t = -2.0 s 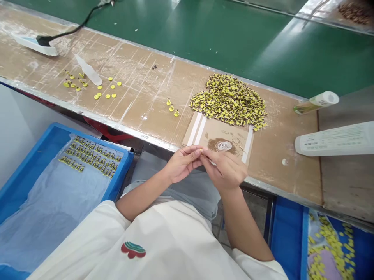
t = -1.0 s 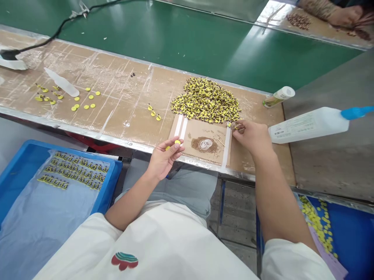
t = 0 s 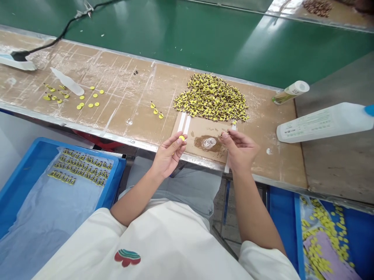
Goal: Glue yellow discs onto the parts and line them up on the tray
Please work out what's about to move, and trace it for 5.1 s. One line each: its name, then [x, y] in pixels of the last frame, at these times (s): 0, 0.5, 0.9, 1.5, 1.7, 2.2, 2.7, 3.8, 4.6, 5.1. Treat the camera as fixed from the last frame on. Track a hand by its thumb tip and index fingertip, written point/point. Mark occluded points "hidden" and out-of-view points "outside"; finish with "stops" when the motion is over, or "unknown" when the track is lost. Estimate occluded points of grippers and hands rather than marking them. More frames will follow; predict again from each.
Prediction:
yellow and brown figure part: [221, 136] [215, 140] [217, 140] [215, 141] [215, 141] [203, 146] [194, 145] [187, 145] [179, 140] [179, 139]
yellow disc: [182, 138] [182, 138] [182, 138] [183, 139] [183, 139] [192, 146] [192, 146] [185, 145] [177, 141] [177, 141]
left hand: [181, 141]/[182, 133] [183, 141]/[182, 135] [182, 141]/[182, 135] [182, 141]/[182, 135] [182, 142]/[182, 136] [190, 147]/[193, 141] [190, 148]/[193, 141] [185, 148]/[186, 143] [175, 144]/[177, 140] [174, 143]/[176, 139]
right hand: [224, 135]/[228, 131] [218, 140]/[221, 138] [220, 141]/[223, 138] [218, 142]/[219, 140] [218, 142]/[221, 139] [207, 147]/[212, 143] [199, 146]/[205, 142] [190, 147]/[193, 144] [180, 142]/[186, 134] [178, 142]/[184, 135]

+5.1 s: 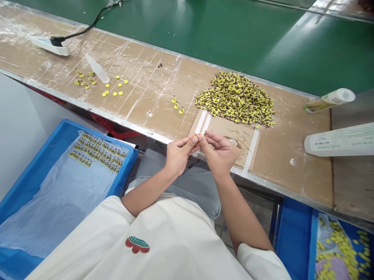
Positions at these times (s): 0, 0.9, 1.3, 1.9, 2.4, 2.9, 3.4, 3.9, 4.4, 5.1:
yellow and brown figure part: [201, 135] [186, 113] stops
yellow disc: [197, 137] [188, 121] [186, 115] stops
yellow and brown figure part: hidden hidden hidden hidden hidden hidden hidden hidden [255, 126] [264, 129]
yellow disc: hidden [170, 138] [171, 136] [181, 141] [190, 141] [195, 141] [198, 144] [194, 136] [198, 134] [198, 134]
yellow disc: hidden [169, 144] [170, 144] [177, 145] [182, 147] [185, 146] [189, 145] [188, 147] [189, 139] hidden
left hand: [197, 139]/[197, 135] [166, 129]/[175, 123] [168, 130]/[177, 126] [180, 136]/[187, 132] [186, 138]/[190, 131] [194, 141]/[196, 136] [197, 147]/[201, 140] [192, 136]/[194, 132] [199, 138]/[198, 130] [197, 136]/[197, 130]
right hand: [200, 138]/[206, 131] [186, 114]/[187, 112] [190, 119]/[193, 112] [185, 144]/[187, 138] [193, 140]/[196, 137] [197, 142]/[200, 139] [200, 145]/[200, 142] [263, 126]/[268, 126] [258, 127]/[264, 126] [266, 132]/[267, 127]

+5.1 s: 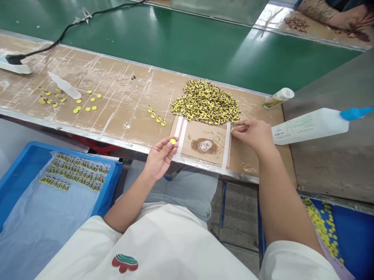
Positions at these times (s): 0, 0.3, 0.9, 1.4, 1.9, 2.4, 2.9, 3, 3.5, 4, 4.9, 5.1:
yellow and brown figure part: [233, 128] [231, 132] [228, 137] [211, 143] [213, 143] [212, 142] [204, 146] [197, 147] [191, 147] [189, 149] [183, 147] [181, 145]
yellow disc: [173, 142] [174, 141] [181, 137] [182, 141] [182, 140] [182, 140] [188, 146] [188, 147] [188, 147] [186, 148] [180, 147] [178, 146]
left hand: [172, 144]/[172, 138] [173, 144]/[173, 138] [180, 140]/[181, 134] [182, 143]/[182, 138] [182, 143]/[182, 137] [182, 143]/[182, 137] [186, 147]/[188, 142] [187, 148]/[189, 143] [186, 149]/[189, 144] [186, 150]/[187, 145] [181, 151]/[182, 144] [179, 150]/[180, 144]
right hand: [234, 131]/[235, 126] [232, 134]/[232, 130] [231, 136]/[235, 133] [215, 144]/[216, 142] [217, 144]/[219, 140] [213, 144]/[214, 141] [208, 146]/[212, 143] [201, 147]/[205, 144] [195, 148]/[200, 144] [193, 151]/[196, 148] [185, 147]/[188, 144] [183, 146]/[186, 142]

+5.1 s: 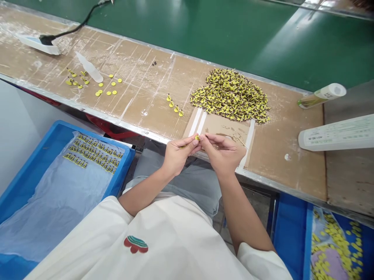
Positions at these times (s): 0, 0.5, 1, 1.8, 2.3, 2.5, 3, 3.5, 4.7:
yellow and brown figure part: [201, 137] [195, 133] [192, 116] [185, 116] stops
yellow disc: [197, 138] [191, 134] [188, 119] [184, 119] stops
yellow disc: hidden hidden [170, 137] [167, 134] [171, 136] [174, 138] [198, 145] [194, 141] [196, 137]
yellow disc: hidden hidden [168, 143] [165, 141] [170, 143] [172, 144] [183, 155] hidden [186, 141]
left hand: [199, 142]/[199, 136] [193, 137]/[193, 131] [163, 125]/[178, 123] [163, 127]/[174, 122] [165, 128]/[179, 123] [169, 130]/[182, 125] [194, 145]/[202, 140] [191, 141]/[196, 136] [196, 140]/[197, 133]
right hand: [203, 138]/[206, 134] [197, 133]/[201, 130] [193, 116]/[196, 114] [185, 118]/[189, 113] [175, 145]/[178, 137] [178, 149]/[181, 138] [200, 150]/[207, 135] [253, 125]/[262, 119] [270, 126]/[270, 122]

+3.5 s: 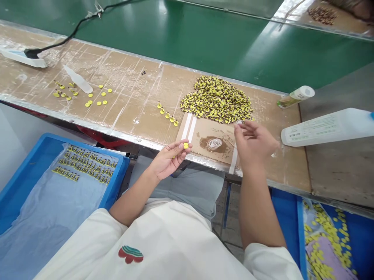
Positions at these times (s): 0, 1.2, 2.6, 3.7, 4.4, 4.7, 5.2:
yellow and brown figure part: hidden [253, 122] [229, 138] [222, 141] [216, 145] [205, 147] [203, 146]
yellow disc: [186, 145] [187, 142] [194, 141] [193, 141] [199, 146] stops
yellow disc: hidden [178, 147] [183, 147] [182, 147] [186, 152] hidden hidden
left hand: [183, 146]/[187, 141] [187, 145]/[188, 138] [194, 144]/[194, 137] [194, 144]/[194, 138] [198, 147]/[200, 143] stops
right hand: [238, 127]/[246, 121] [254, 126]/[254, 122] [229, 142]/[235, 137] [223, 142]/[225, 140] [220, 145]/[225, 143] [209, 147]/[214, 145] [207, 148]/[211, 145]

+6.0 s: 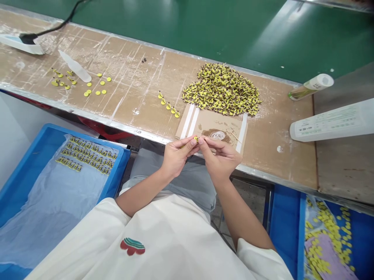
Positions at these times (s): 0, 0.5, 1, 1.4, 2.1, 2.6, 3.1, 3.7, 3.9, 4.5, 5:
yellow and brown figure part: [199, 138] [197, 137] [188, 134] [185, 120] [177, 122] [175, 119] stops
yellow disc: [196, 139] [193, 138] [183, 136] [180, 123] [177, 122] stops
yellow disc: hidden hidden hidden hidden [153, 136] [164, 138] [186, 143] [177, 132] [178, 131] [181, 130] [183, 131]
yellow disc: hidden hidden hidden hidden [153, 143] [162, 148] [165, 144] [169, 139] [170, 137] [172, 137] [174, 137]
yellow and brown figure part: hidden hidden hidden hidden hidden hidden hidden [241, 119] [245, 115] [252, 120] [245, 121]
left hand: [196, 141]/[197, 136] [194, 143]/[194, 136] [185, 139]/[185, 133] [169, 130]/[173, 125] [149, 130]/[158, 125] [159, 131]/[169, 130] [184, 145]/[190, 137] [175, 133]/[177, 128] [179, 135]/[179, 126] [181, 133]/[181, 126] [184, 135]/[182, 127]
right hand: [201, 142]/[205, 140] [198, 138]/[203, 137] [187, 135]/[192, 133] [185, 122]/[190, 119] [175, 125]/[181, 120] [163, 151]/[166, 142] [187, 143]/[187, 144] [243, 122]/[250, 116] [249, 115]/[252, 112] [256, 120]/[255, 120] [246, 124]/[248, 119]

